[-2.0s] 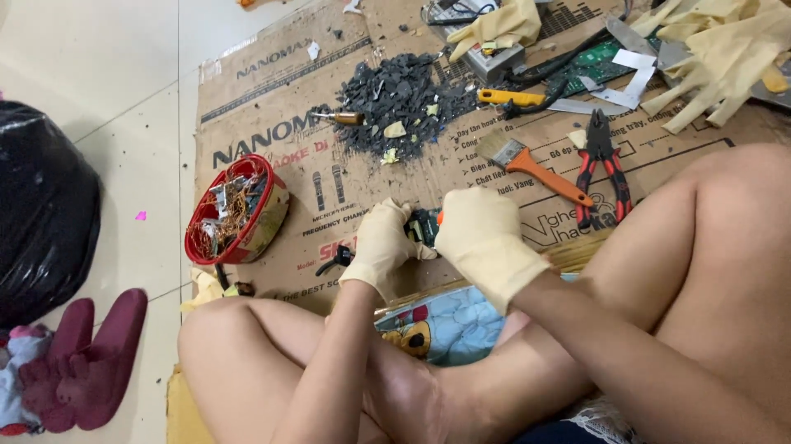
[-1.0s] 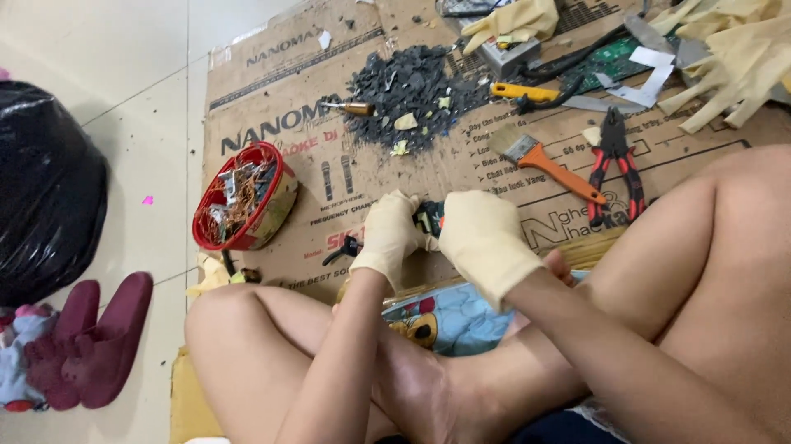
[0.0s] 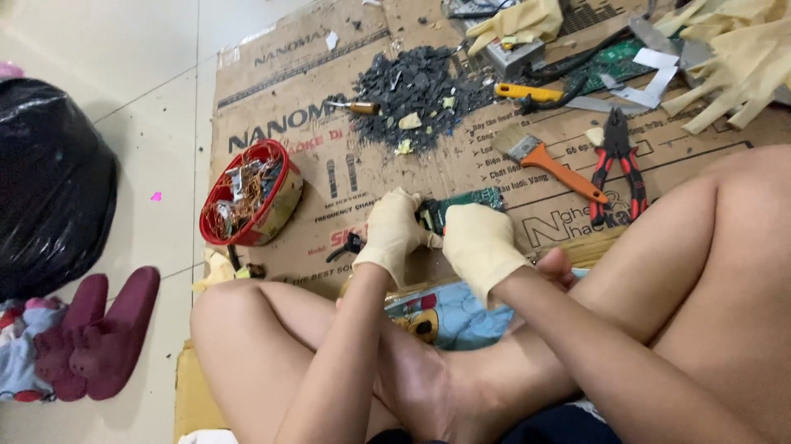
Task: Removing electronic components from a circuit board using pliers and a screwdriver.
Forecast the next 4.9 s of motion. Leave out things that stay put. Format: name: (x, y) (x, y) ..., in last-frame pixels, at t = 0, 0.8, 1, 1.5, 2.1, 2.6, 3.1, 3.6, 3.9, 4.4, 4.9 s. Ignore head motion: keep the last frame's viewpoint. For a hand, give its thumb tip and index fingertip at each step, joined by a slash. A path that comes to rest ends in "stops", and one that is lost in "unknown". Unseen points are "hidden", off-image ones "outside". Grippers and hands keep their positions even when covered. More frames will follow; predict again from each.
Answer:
orange and blue screwdriver: (445, 228) (457, 220) (464, 203) (440, 228) (449, 215) (430, 214) (436, 200) (416, 203) (427, 209) (424, 218) (436, 214)
left hand: (438, 247)/(422, 200) (433, 246)/(421, 201) (437, 246)/(423, 200) (436, 233)/(422, 195) (440, 240)/(424, 198) (435, 218)/(425, 197) (433, 234)/(425, 196) (438, 230)/(427, 191) (428, 229)/(426, 198) (426, 227)/(419, 194) (437, 233)/(422, 191)
right hand: (455, 242)/(462, 241) (453, 231)/(469, 220) (449, 205)/(467, 192) (435, 235)/(447, 232) (440, 207)/(453, 220) (422, 207)/(435, 220) (428, 194)/(435, 207) (402, 195)/(416, 203) (415, 194)/(418, 210) (412, 206)/(414, 217) (424, 203)/(429, 213)

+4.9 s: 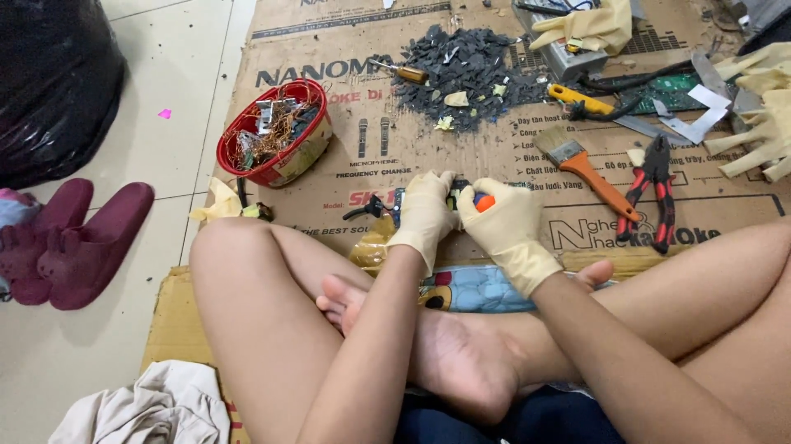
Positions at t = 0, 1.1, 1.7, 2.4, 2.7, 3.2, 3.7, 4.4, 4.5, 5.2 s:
long green circuit board with cable stub: (454, 202) (464, 199) (465, 201) (462, 197) (460, 201) (461, 204) (463, 201) (462, 201) (462, 198) (470, 197)
orange and blue screwdriver: (482, 201) (501, 198) (504, 193) (514, 179) (476, 198) (474, 189) (488, 173) (513, 149) (492, 182) (562, 197)
left hand: (461, 223)/(455, 179) (465, 228)/(459, 183) (472, 229)/(454, 183) (475, 227)/(452, 183) (456, 203)/(450, 184) (464, 206)/(455, 182) (476, 228)/(453, 185) (476, 229)/(453, 181) (475, 228)/(452, 181) (454, 236)/(433, 181)
right hand: (473, 188)/(475, 198) (488, 177)/(485, 186) (496, 175)/(495, 181) (499, 160)/(495, 164) (462, 186)/(460, 189) (461, 176)/(462, 183) (484, 157)/(477, 175) (516, 132)/(504, 149) (490, 167)/(485, 182) (576, 176)/(569, 184)

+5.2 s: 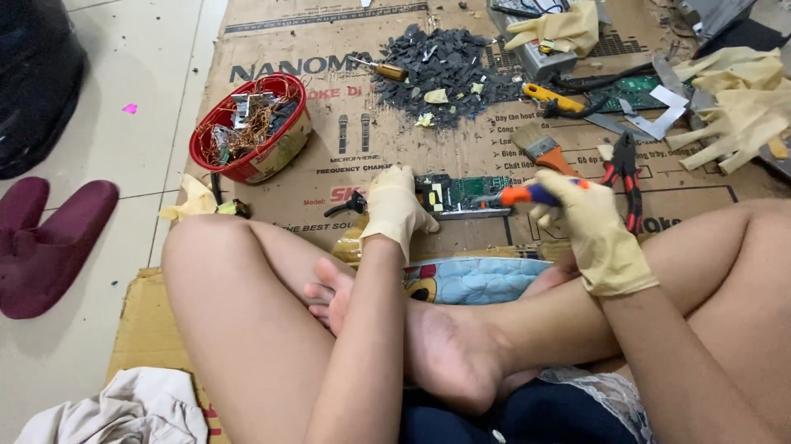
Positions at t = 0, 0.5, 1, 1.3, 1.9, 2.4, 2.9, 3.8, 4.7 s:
long green circuit board with cable stub: (445, 196) (448, 199) (446, 203) (445, 202) (452, 138) (422, 163) (408, 192) (374, 164) (338, 170)
orange and blue screwdriver: (531, 194) (520, 200) (564, 187) (564, 190) (566, 189) (564, 188) (563, 177) (478, 237) (415, 231)
left hand: (430, 234)/(409, 181) (434, 232)/(412, 190) (479, 223)/(468, 198) (480, 223)/(472, 209) (462, 104)/(449, 107) (390, 154)/(374, 165) (377, 190)/(345, 185) (391, 188)/(386, 138) (375, 188)/(334, 139)
right hand: (543, 173)/(537, 182) (518, 188)/(524, 191) (574, 179)/(580, 191) (574, 179)/(575, 192) (578, 176)/(578, 189) (575, 174)/(578, 187) (575, 168)/(573, 177) (470, 252)/(465, 236) (409, 241)/(405, 220)

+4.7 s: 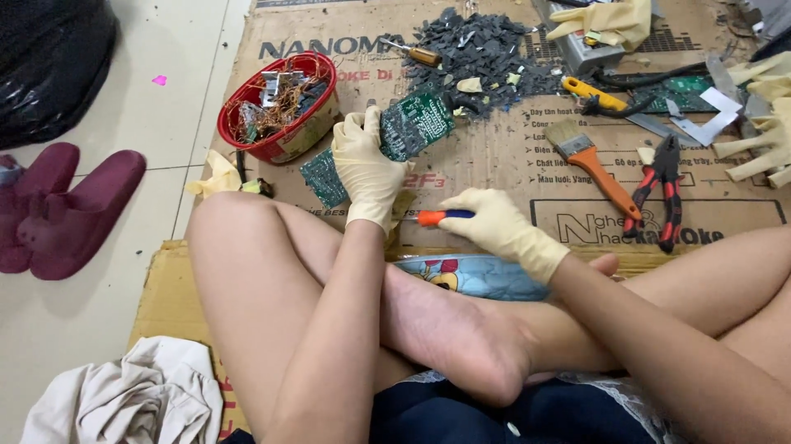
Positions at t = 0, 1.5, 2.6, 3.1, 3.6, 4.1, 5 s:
long green circuit board with cable stub: (377, 148) (377, 154) (467, 197) (459, 201) stops
orange and blue screwdriver: (450, 217) (501, 193) (574, 178) (529, 201) (520, 220) (519, 223) (514, 201)
left hand: (412, 170)/(376, 115) (414, 185)/(382, 130) (483, 231)/(472, 181) (478, 234)/(452, 180) (479, 232)/(450, 179) stops
right hand: (444, 227)/(440, 205) (483, 203)/(483, 189) (569, 167)/(578, 169) (513, 200)/(521, 185) (512, 219)/(516, 206) (516, 218)/(522, 212) (513, 206)/(523, 220)

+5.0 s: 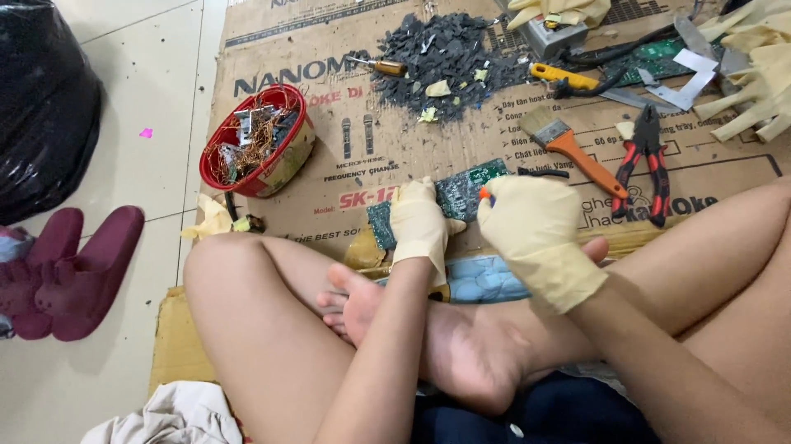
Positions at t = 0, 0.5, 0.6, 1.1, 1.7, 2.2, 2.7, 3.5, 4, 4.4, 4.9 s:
orange and blue screwdriver: (489, 197) (493, 203) (493, 204) (479, 211) (483, 208) (501, 186) (512, 203) (498, 216) (492, 227) (490, 235) (493, 214)
right hand: (488, 203)/(503, 215) (495, 216)/(507, 223) (499, 220)/(510, 227) (475, 211)/(484, 214) (494, 222)/(501, 219) (489, 182)/(491, 179) (511, 201)/(520, 203) (504, 208)/(515, 214) (510, 202)/(522, 225) (512, 211)/(510, 231) (509, 205)/(500, 214)

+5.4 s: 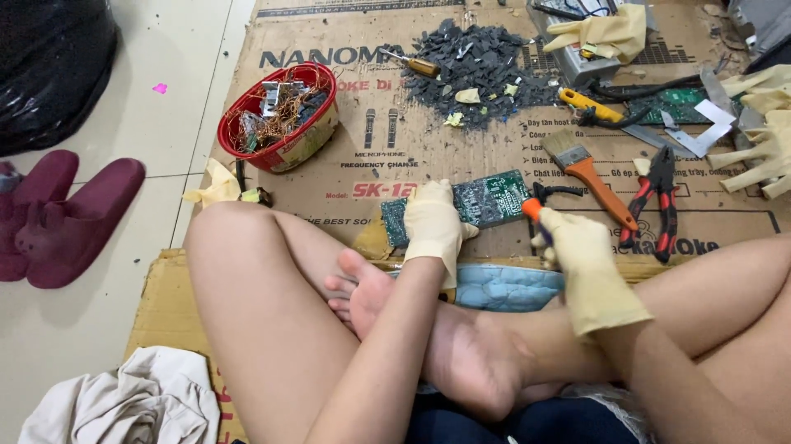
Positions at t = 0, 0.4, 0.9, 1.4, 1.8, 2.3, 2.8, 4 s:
long green circuit board with cable stub: (455, 207) (456, 208) (452, 213) (452, 209) (456, 213) (448, 209) (438, 211) (451, 202)
orange and blue screwdriver: (539, 220) (558, 204) (530, 205) (531, 202) (505, 207) stops
yellow utility knife: (601, 111) (601, 111) (601, 111) (601, 111) (601, 111) (601, 111) (601, 111) (658, 50)
left hand: (467, 239)/(440, 199) (469, 236)/(443, 196) (465, 238)/(443, 198) (465, 238)/(442, 198) (486, 230)/(439, 169) (481, 224)/(438, 178) (458, 226)/(430, 205) (447, 214)/(443, 190)
right hand: (542, 209)/(540, 222) (555, 194)/(557, 202) (485, 222)/(499, 220) (518, 210)/(527, 228) (544, 204)/(570, 195) (585, 198)/(601, 192) (636, 139)/(628, 142) (674, 18)/(687, 12)

